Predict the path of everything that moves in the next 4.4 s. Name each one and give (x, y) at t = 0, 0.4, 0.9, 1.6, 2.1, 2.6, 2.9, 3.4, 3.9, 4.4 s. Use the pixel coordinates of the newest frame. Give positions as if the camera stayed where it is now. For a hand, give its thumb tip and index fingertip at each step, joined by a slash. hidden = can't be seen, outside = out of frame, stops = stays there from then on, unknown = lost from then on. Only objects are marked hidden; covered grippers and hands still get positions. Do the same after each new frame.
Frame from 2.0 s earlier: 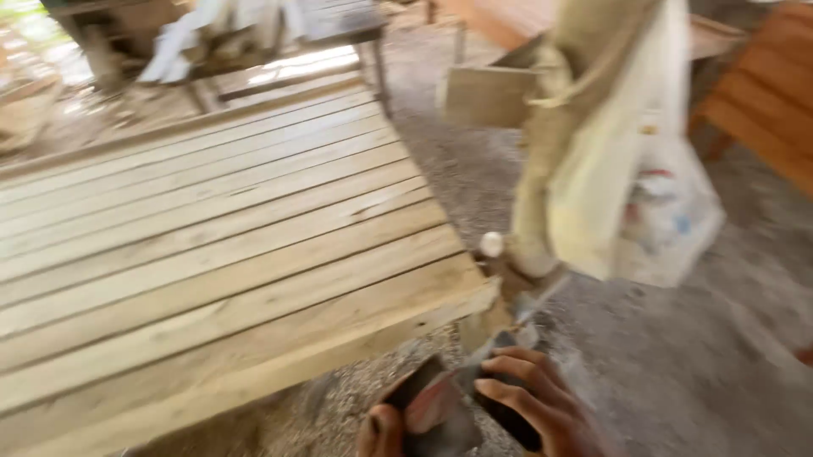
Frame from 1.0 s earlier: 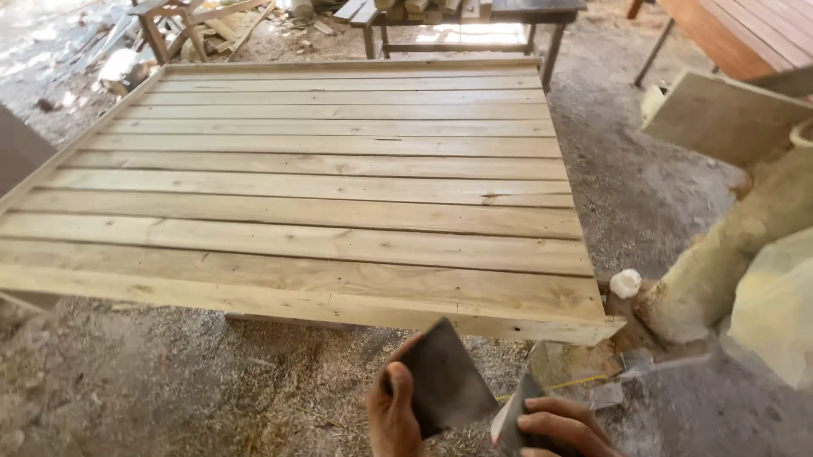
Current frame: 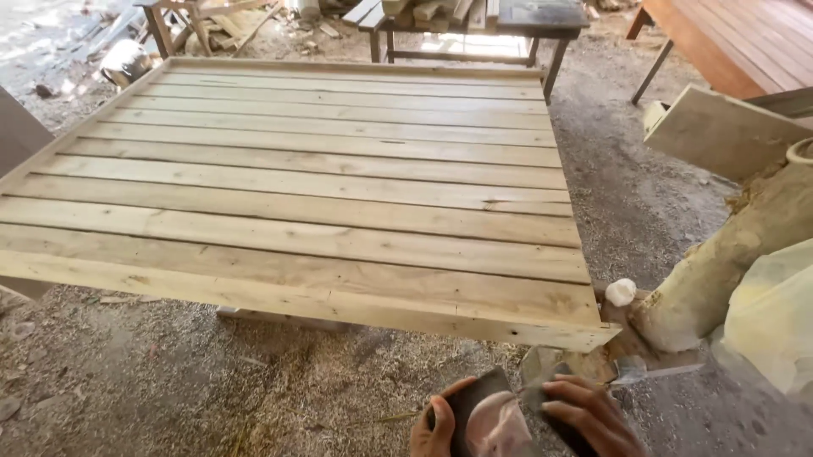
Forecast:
dark metal scraper plate with pink putty: (485, 416) (478, 397) (467, 408) (484, 413) (505, 396) (490, 422) (481, 411) (491, 412) (470, 398) (469, 415)
dark metal putty scraper: (559, 409) (511, 413) (534, 388) (553, 413) (539, 419) (569, 408) (533, 411) (568, 401) (512, 419) (563, 396)
left hand: (438, 393)/(466, 379) (458, 405)/(472, 368) (415, 383)/(450, 371) (440, 389)/(468, 380) (476, 401)/(496, 369) (440, 389)/(476, 385) (447, 399)/(470, 380) (451, 397)/(476, 382) (436, 400)/(452, 367) (421, 390)/(453, 379)
right hand: (545, 431)/(544, 409) outside/(480, 450) (524, 427)/(524, 401) (551, 442)/(554, 421) outside/(509, 451) (553, 450)/(559, 428) outside/(516, 440) (548, 428)/(552, 412) outside/(491, 454) (534, 437)/(536, 413)

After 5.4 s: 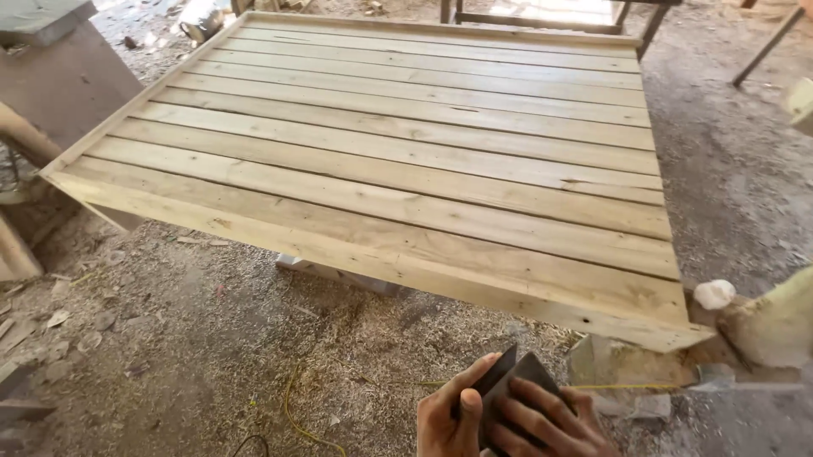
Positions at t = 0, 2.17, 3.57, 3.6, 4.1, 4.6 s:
dark metal scraper plate with pink putty: (493, 378) (383, 155) (404, 147) (401, 147) (413, 176) (436, 165)
dark metal putty scraper: (526, 391) (403, 171) (422, 179) (424, 182) (444, 151) (459, 200)
left hand: (476, 391)/(489, 359) (361, 133)/(385, 146) (375, 143)/(398, 151) (375, 143)/(398, 151) (398, 150)/(419, 166) (417, 147)/(436, 157)
right hand: (503, 443)/(493, 422) (389, 182)/(393, 174) (410, 191)/(407, 179) (411, 195)/(408, 183) (428, 164)/(430, 151) (459, 213)/(459, 202)

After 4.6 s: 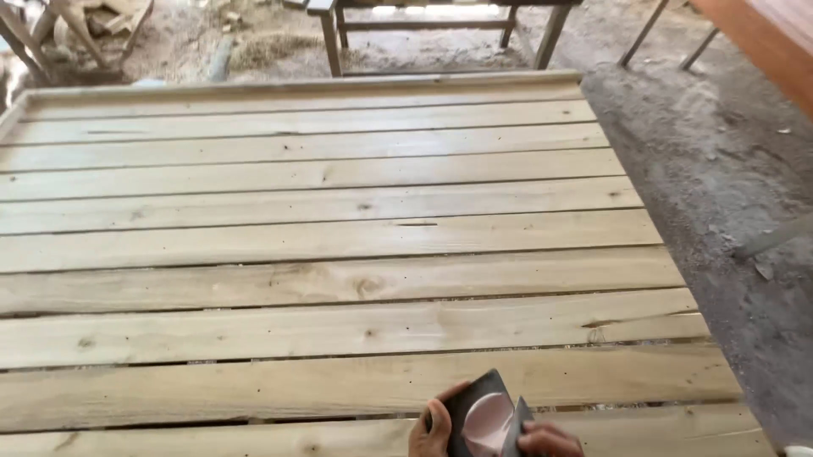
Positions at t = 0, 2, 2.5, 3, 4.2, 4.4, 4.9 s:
dark metal scraper plate with pink putty: (480, 416) hidden hidden (377, 331) (343, 269) (349, 276) (351, 284)
dark metal putty scraper: (518, 428) (419, 235) (419, 239) (433, 231) stops
right hand: outside/(524, 439) (417, 254)/(408, 231) (427, 253)/(413, 237) (440, 249)/(429, 231) (433, 248)/(421, 226) (434, 248)/(421, 228) (430, 253)/(421, 223)

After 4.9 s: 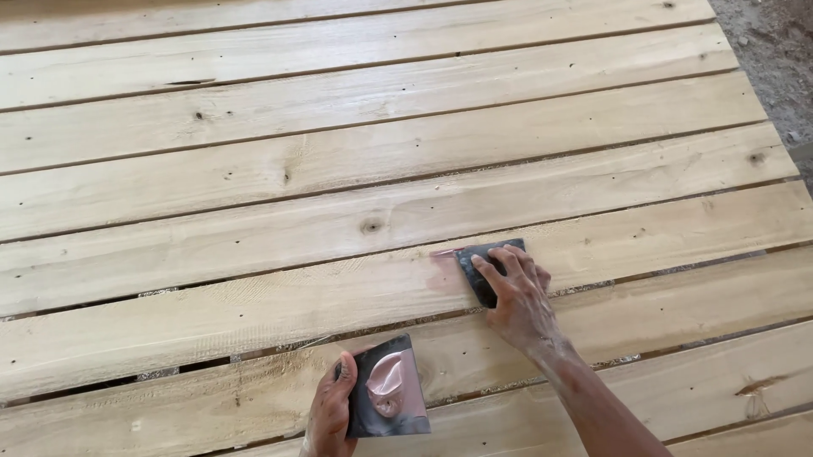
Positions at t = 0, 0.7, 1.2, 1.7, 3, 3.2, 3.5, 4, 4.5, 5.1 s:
dark metal scraper plate with pink putty: (386, 388) (422, 371) (478, 451) outside outside outside outside outside outside outside
dark metal putty scraper: (489, 268) (491, 301) (568, 430) (480, 367) (555, 362) (549, 382) (554, 356) (548, 399) outside outside
left hand: (340, 350)/(374, 349) (381, 345)/(415, 340) (437, 397)/(469, 396) (321, 441)/(359, 421) outside outside outside outside outside outside
right hand: (495, 306)/(477, 259) (514, 328)/(479, 295) outside/(541, 437) (496, 408)/(461, 363) (587, 390)/(546, 346) (580, 399)/(536, 356) (572, 387)/(537, 352) (571, 423)/(532, 396) outside outside

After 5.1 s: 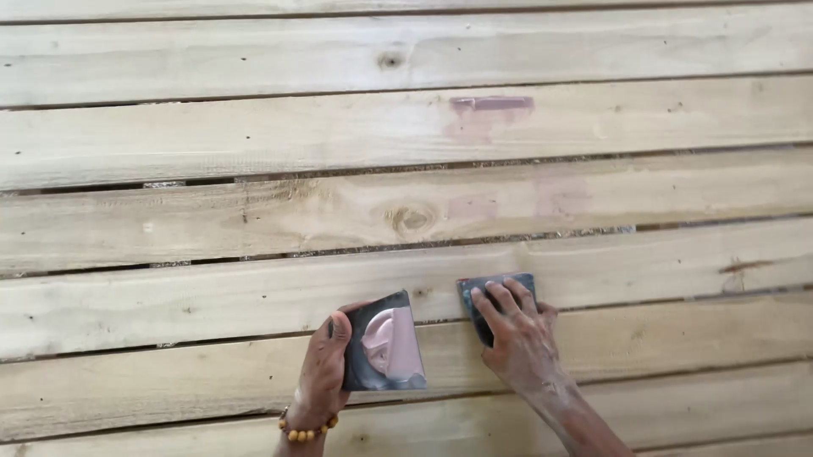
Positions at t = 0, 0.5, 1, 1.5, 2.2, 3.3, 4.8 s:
dark metal scraper plate with pink putty: (384, 344) (381, 368) (371, 383) (386, 383) (425, 401) (445, 398) (499, 394)
dark metal putty scraper: (495, 303) (493, 340) (498, 385) (506, 381) (585, 389) (622, 398) (601, 410)
left hand: (336, 308)/(374, 301) (335, 332)/(373, 325) (318, 351)/(361, 345) (335, 358)/(375, 358) (382, 365)/(416, 368) (401, 360)/(432, 368) (464, 357)/(496, 359)
right hand: (497, 344)/(478, 294) (517, 364)/(484, 326) (511, 413)/(488, 362) (508, 430)/(487, 377) (588, 422)/(568, 375) (624, 430)/(606, 385) (608, 453)/(587, 403)

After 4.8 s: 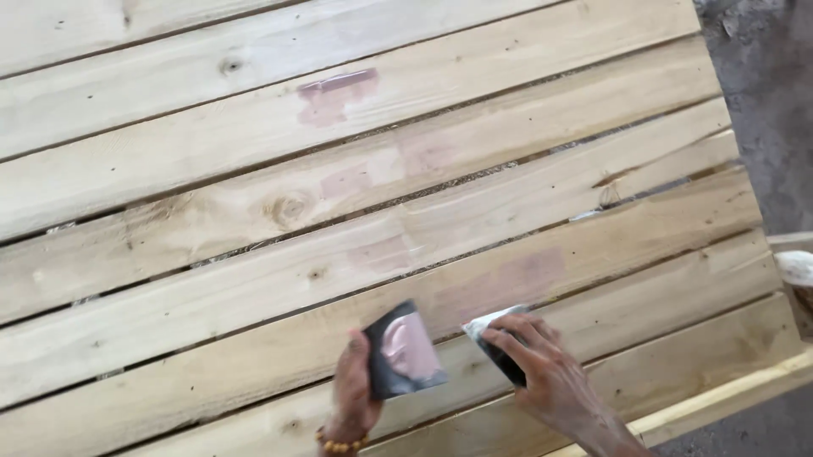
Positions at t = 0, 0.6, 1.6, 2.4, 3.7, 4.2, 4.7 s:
dark metal scraper plate with pink putty: (403, 352) (490, 338) (403, 311) (286, 414) (330, 433) (329, 430) (329, 444)
dark metal putty scraper: (500, 340) (544, 343) (524, 297) (420, 385) (480, 380) outside (458, 445)
left hand: (360, 325)/(399, 321) (462, 296)/(476, 307) (353, 282)/(387, 281) (224, 404)/(269, 389) (273, 410)/(312, 397) (276, 411)/(317, 406) (272, 422)/(316, 414)
right hand: (516, 378)/(484, 338) (580, 376)/(537, 349) (535, 319)/(500, 287) (430, 425)/(400, 379) (496, 409)/(470, 372) outside/(438, 450) outside/(439, 441)

